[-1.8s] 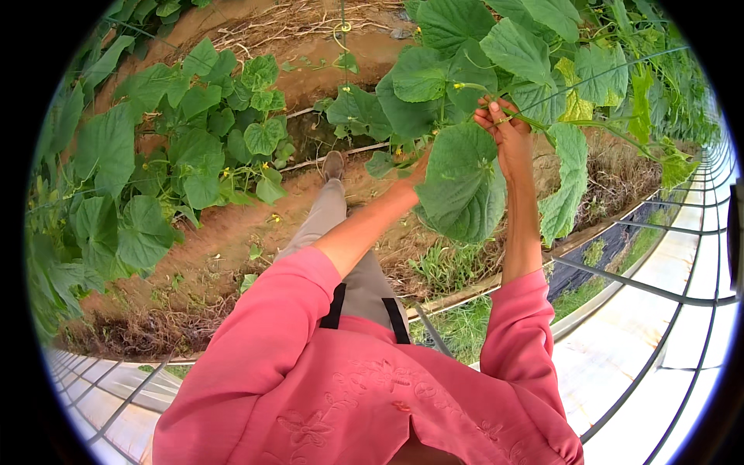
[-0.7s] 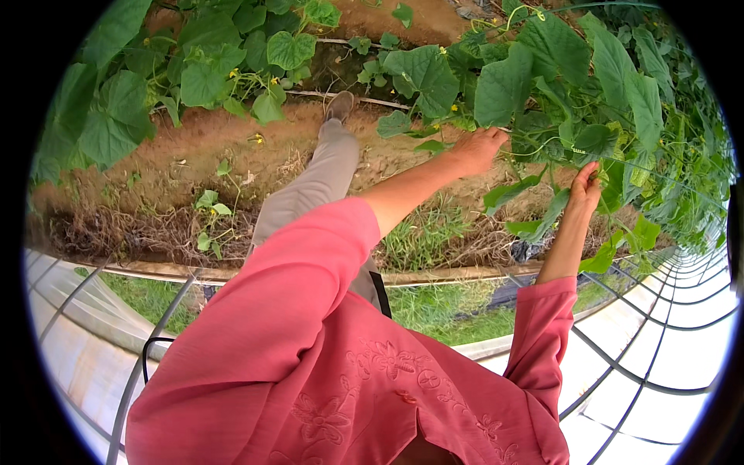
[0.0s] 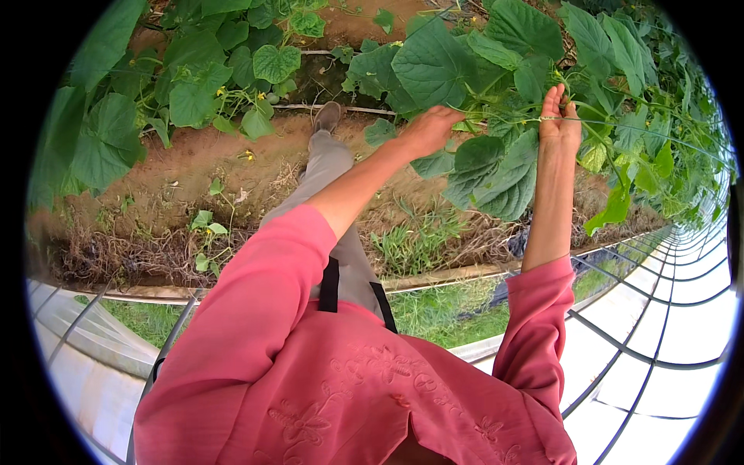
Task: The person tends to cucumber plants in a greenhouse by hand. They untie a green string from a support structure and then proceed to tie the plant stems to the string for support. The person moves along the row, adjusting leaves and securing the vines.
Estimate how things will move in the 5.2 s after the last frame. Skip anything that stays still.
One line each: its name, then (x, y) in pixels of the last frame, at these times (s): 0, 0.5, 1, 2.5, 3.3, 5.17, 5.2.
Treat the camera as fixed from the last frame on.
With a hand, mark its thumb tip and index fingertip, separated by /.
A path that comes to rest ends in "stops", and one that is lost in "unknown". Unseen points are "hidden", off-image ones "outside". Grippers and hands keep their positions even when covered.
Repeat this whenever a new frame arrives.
tall leafy cucumber vine: (523, 116) (517, 96) (490, 70) (433, 139) (504, 131) (496, 113) (502, 119)
green support string: (645, 133) (638, 111) (562, 106) (662, 108) stops
left hand: (446, 127)/(462, 115) (485, 87)/(489, 83) (512, 70)/(503, 77) (459, 145)/(463, 137) (539, 97)/(545, 90) (529, 156)/(539, 148) (529, 163)/(539, 156)
right hand: (572, 105)/(564, 98) (549, 80)/(536, 75) (553, 83)/(538, 72) (507, 220)/(543, 209) (564, 196)/(565, 192) (588, 183)/(585, 161) (596, 186)/(592, 163)

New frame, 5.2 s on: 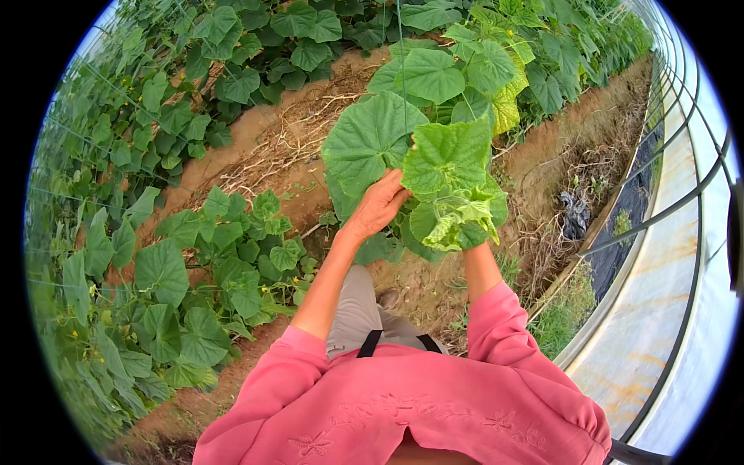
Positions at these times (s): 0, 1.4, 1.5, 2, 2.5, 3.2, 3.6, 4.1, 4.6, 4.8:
tall leafy cucumber vine: (418, 174) (378, 149) (382, 144) (422, 145) (410, 135) stops
green support string: (402, 58) (359, 33) (369, 27) (431, 21) (390, 13) (390, 13) hidden hidden hidden hidden
green string with curled tendril: (277, 143) (277, 143) (277, 143) (277, 143) (277, 143) (341, 191) (363, 197) (345, 194) (372, 246) (389, 259)
left hand: (405, 194)/(409, 182) (352, 122)/(362, 121) (363, 133)/(371, 130) (419, 120)/(413, 123) (368, 138)/(349, 124) (343, 229)/(329, 221) (367, 245)/(363, 238) (382, 250)/(382, 246) (361, 255)/(365, 255) (350, 248)/(352, 248)
right hand: (443, 153)/(430, 144) (407, 129)/(396, 121) (410, 125)/(407, 109) (437, 84)/(439, 87) (362, 111)/(376, 80) (333, 194)/(334, 200) (345, 204)/(347, 209) (331, 203)/(330, 202) (344, 244)/(349, 256) (351, 245)/(357, 257)

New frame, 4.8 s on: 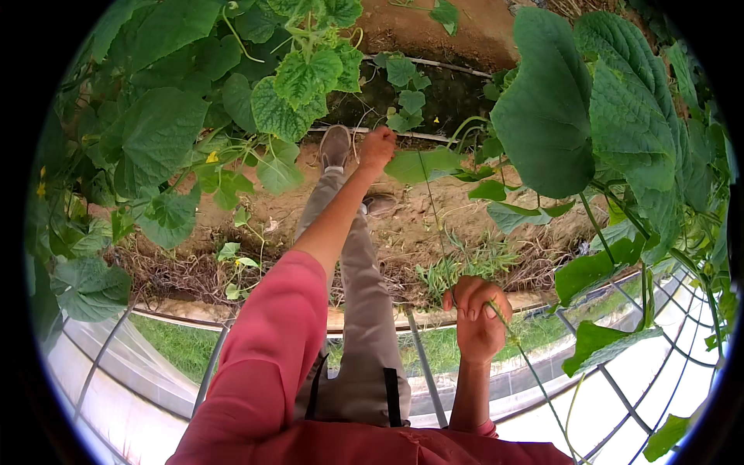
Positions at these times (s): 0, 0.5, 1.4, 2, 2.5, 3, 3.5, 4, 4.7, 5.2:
green string with curled tendril: (488, 305) (420, 271) (386, 225) (437, 231) (437, 231) (437, 231) (437, 231) (434, 231) (500, 229) (530, 210)
small cucumber seedling: (406, 93) (426, 88) (391, 106) (393, 101) (391, 109) (391, 116) (393, 111) (380, 114) (377, 114) (369, 114)
left hand: (395, 136)/(397, 137) (430, 93)/(405, 79) (374, 123)/(370, 108) (393, 138)/(396, 120) (389, 146)/(394, 135) (388, 147)/(395, 138) (377, 126)/(379, 119) (360, 112)/(364, 108) (367, 114)/(372, 113) (363, 122)/(369, 117)
right hand: (492, 306)/(473, 313) (481, 340)/(450, 337) (390, 180)/(376, 155) (394, 128)/(394, 112) (398, 148)/(401, 146) (409, 135)/(403, 131) (400, 164)/(387, 151) (392, 166)/(389, 162) (404, 134)/(404, 128) (400, 129)/(401, 128)

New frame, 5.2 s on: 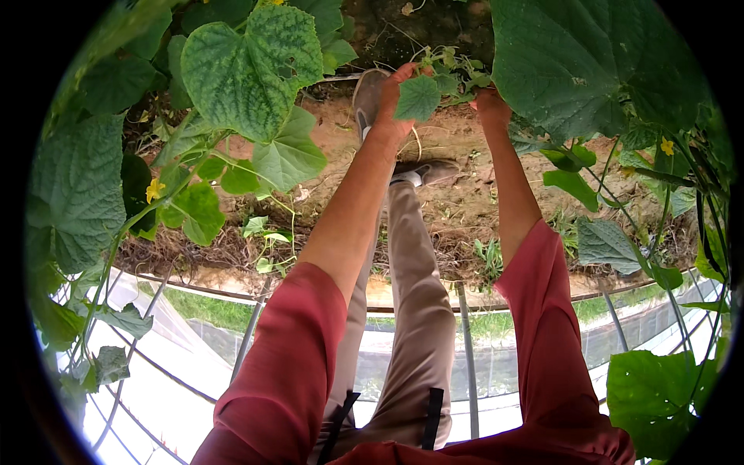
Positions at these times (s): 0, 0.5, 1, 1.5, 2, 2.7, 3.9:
green string with curled tendril: (639, 250) (615, 247) (563, 270) (653, 224) (619, 197) (605, 257) (650, 273)
small cucumber seedling: (439, 84) (439, 86) (430, 82) (455, 95) (473, 97) (482, 88) (457, 102)
left hand: (417, 70)/(426, 63) (424, 74)/(425, 68) (401, 64)/(409, 62) (450, 93)/(450, 83) (487, 118)/(490, 114) (499, 82)/(490, 79) (461, 92)/(464, 91)
right hand: (471, 79)/(472, 79) (478, 78)/(477, 83) (468, 98)/(473, 94) (486, 62)/(476, 57) (480, 119)/(481, 108) (501, 112)/(492, 112) (492, 111)/(495, 99)

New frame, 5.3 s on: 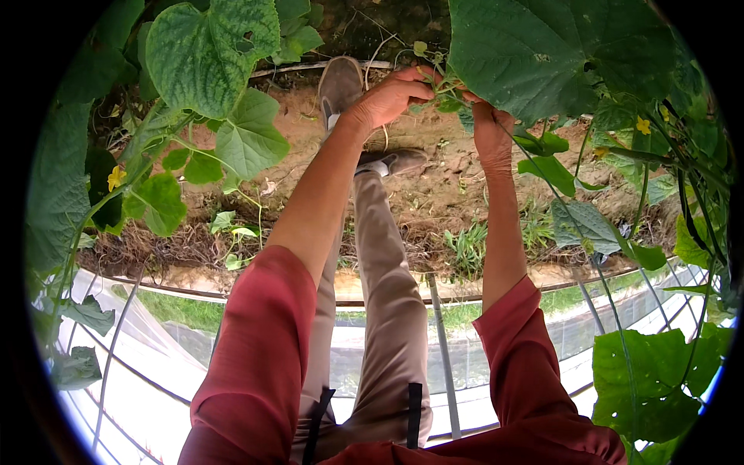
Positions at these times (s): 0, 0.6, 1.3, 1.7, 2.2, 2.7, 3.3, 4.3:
green string with curled tendril: (587, 246) (636, 224) (619, 231) (591, 251) (650, 224) (655, 232) (663, 270) hidden
small cucumber seedling: (448, 88) (460, 94) (455, 100) (459, 95) (457, 92) (455, 90) (427, 65) hidden
left hand: (433, 89)/(440, 82) (439, 110)/(436, 102) (445, 125)/(451, 118) (457, 107)/(459, 99) (440, 92)/(445, 84) (441, 92)/(441, 88) (415, 97)/(410, 100) (522, 454)/(522, 442)
right hand: (473, 98)/(468, 95) (479, 98)/(486, 87) (471, 109)/(467, 100) (484, 113)/(478, 107) (481, 108)/(478, 105) (477, 108)/(473, 97) (462, 120)/(470, 91) (541, 428)/(547, 412)

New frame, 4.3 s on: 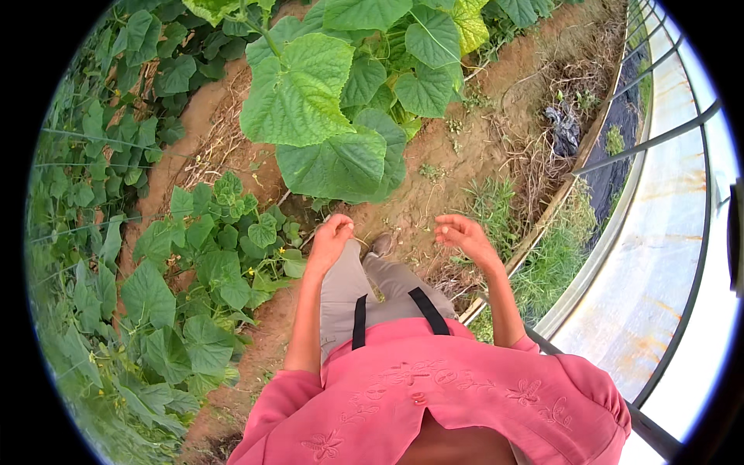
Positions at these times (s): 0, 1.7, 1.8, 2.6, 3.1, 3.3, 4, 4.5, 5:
cucumber vine with long tendril: (401, 46) (401, 46) (401, 46) (376, 23) (395, 10) (400, 2) (394, 14) (388, 58) (418, 72)
left hand: (350, 225)/(351, 224) (436, 62)/(437, 69) (431, 58)/(432, 65) (389, 33)/(394, 33) (406, 5)/(417, 13) outside (423, 20)/(417, 21) (406, 29)/(395, 31) (442, 35)/(437, 31)

